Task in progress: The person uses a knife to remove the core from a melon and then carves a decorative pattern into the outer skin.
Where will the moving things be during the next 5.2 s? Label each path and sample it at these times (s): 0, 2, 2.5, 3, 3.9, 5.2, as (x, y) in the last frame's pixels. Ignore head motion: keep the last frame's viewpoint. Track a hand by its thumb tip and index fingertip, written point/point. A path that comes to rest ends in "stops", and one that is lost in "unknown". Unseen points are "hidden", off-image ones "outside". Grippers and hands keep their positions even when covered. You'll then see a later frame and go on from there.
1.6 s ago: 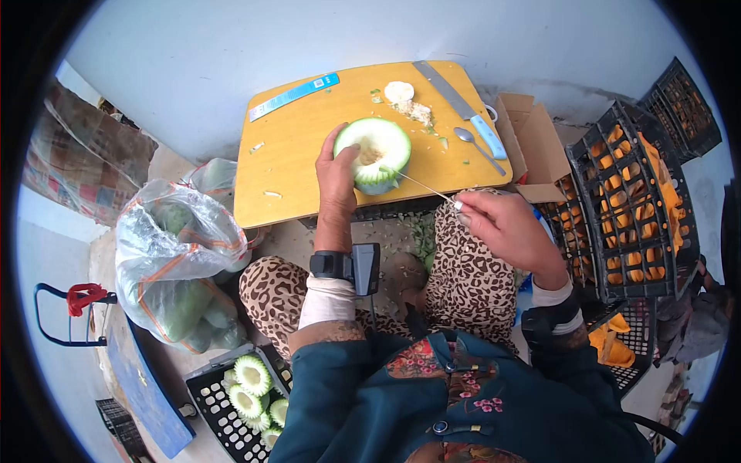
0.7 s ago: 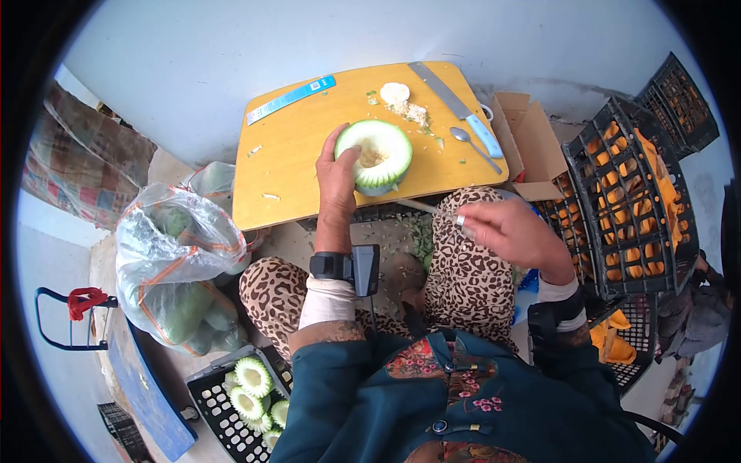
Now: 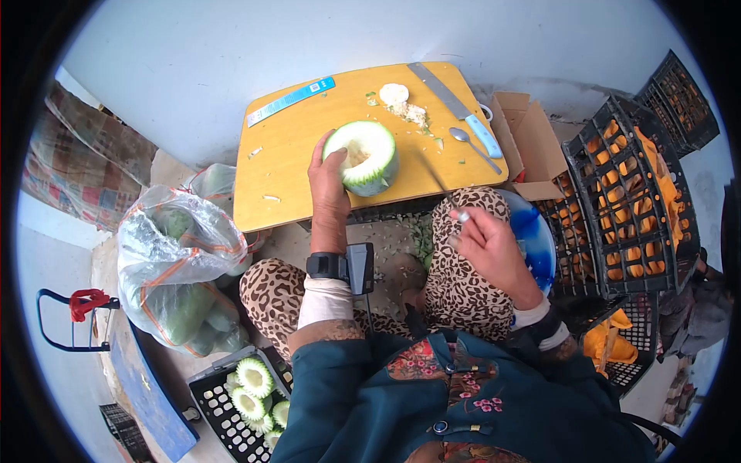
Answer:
hollowed green melon half: (364, 157) (362, 157) (363, 157) (363, 157) (381, 157) (363, 155)
small pointed carving knife: (445, 190) (403, 199) (402, 197) (404, 195) (406, 167) (412, 202)
left hand: (342, 152)/(335, 132) (342, 153)/(334, 133) (343, 153)/(335, 133) (345, 154)/(336, 133) (363, 150)/(356, 126) (342, 149)/(339, 130)
right hand: (454, 239)/(456, 224) (418, 234)/(412, 209) (416, 237)/(412, 210) (417, 236)/(413, 209) (415, 197)/(416, 179) (426, 240)/(423, 220)

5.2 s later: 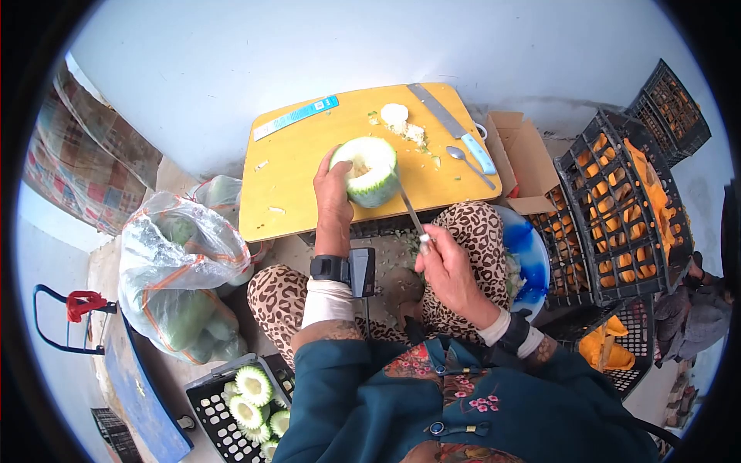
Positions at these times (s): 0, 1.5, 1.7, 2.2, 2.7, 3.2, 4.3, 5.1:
small pointed carving knife: (412, 213) (393, 188) (394, 187) (394, 187) (393, 184) (386, 170) (404, 197) (407, 197)
right hand: (425, 248)/(422, 230) (407, 221)/(406, 207) (406, 220)/(405, 206) (407, 220)/(406, 206) (405, 217)/(405, 203) (400, 199)/(403, 204) (416, 235)/(415, 210) (418, 234)/(418, 212)

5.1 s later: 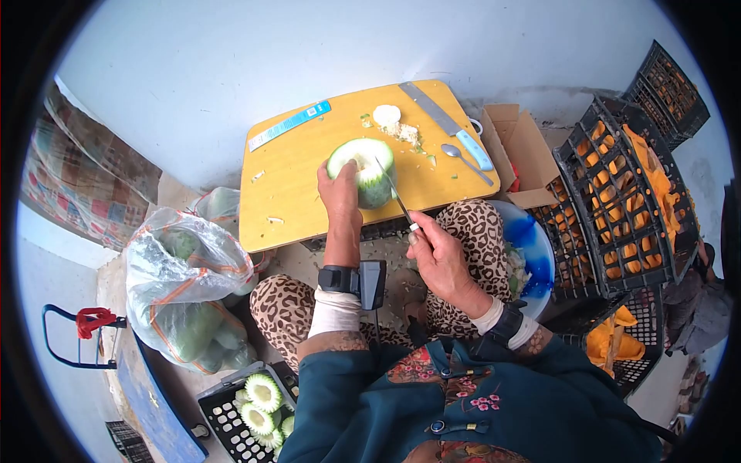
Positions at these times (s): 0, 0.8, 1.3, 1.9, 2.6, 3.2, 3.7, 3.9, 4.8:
small pointed carving knife: (399, 201) (392, 189) (385, 180) (406, 228) (393, 193) (392, 193) (386, 174) (386, 174) (396, 194)
right hand: (412, 239)/(412, 215) (401, 222)/(402, 202) (397, 212)/(396, 190) (419, 257)/(416, 235) (404, 228)/(403, 206) (403, 229)/(402, 207) (393, 200)/(392, 210) (393, 199)/(394, 209) (410, 213)/(400, 222)

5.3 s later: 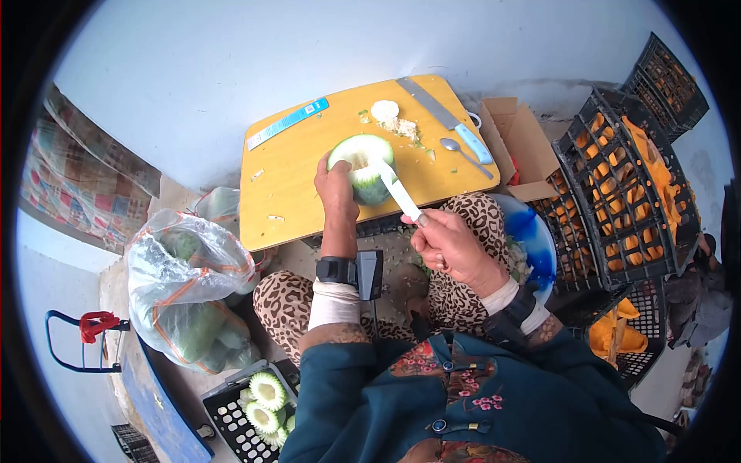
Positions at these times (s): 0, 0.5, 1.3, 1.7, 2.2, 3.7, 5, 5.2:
small pointed carving knife: (403, 199) (389, 178) (439, 185) (431, 188) (407, 204) (397, 180) (401, 186) (393, 187)
right hand: (421, 217)/(406, 224) (399, 201)/(389, 208) (444, 213)/(432, 205) (419, 223)/(423, 204) (423, 235)/(414, 217) (408, 204)/(405, 193) (414, 215)/(406, 204) (408, 214)/(401, 205)

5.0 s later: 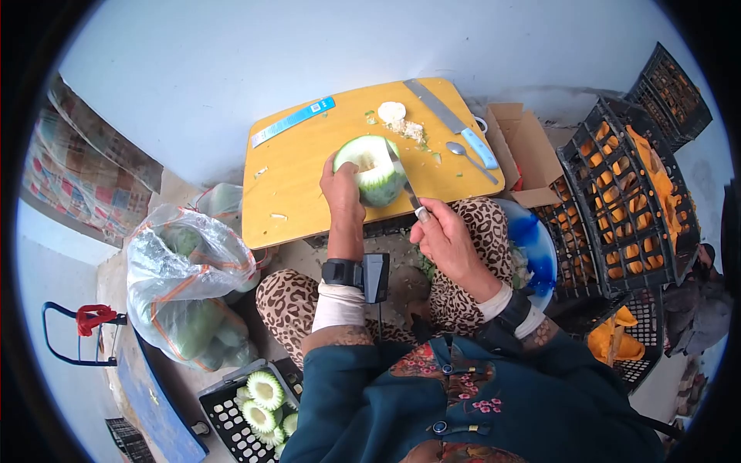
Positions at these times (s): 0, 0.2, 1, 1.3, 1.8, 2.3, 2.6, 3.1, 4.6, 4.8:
small pointed carving knife: (409, 189) (401, 189) (400, 189) (393, 178) (393, 174) (393, 171) (389, 166) (397, 173) (411, 205) (412, 204)
right hand: (421, 218)/(413, 207) (416, 217)/(408, 208) (412, 219)/(408, 208) (406, 205)/(404, 196) (405, 202)/(403, 195) (403, 198)/(402, 192) (400, 188)/(400, 193) (408, 198)/(408, 205) (432, 216)/(417, 229) (434, 221)/(421, 231)

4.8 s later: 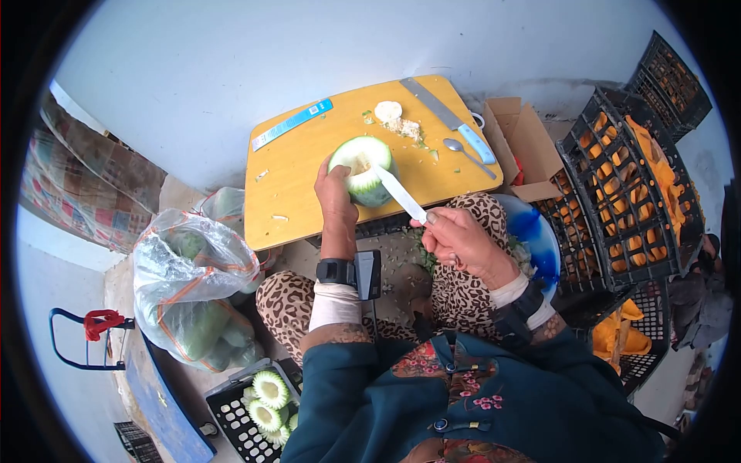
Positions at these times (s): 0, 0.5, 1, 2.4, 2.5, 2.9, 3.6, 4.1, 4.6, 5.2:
small pointed carving knife: (406, 201) (416, 220) (393, 144) (406, 204) (407, 204) (405, 204) (407, 203) (408, 203) (408, 199) (399, 172)
right hand: (428, 217)/(416, 228) (438, 236)/(427, 242) (397, 191)/(403, 168) (420, 233)/(415, 215) (422, 233)/(416, 215) (421, 232)/(416, 214) (421, 235)/(418, 213) (422, 237)/(419, 214) (424, 233)/(421, 212) (413, 194)/(411, 176)

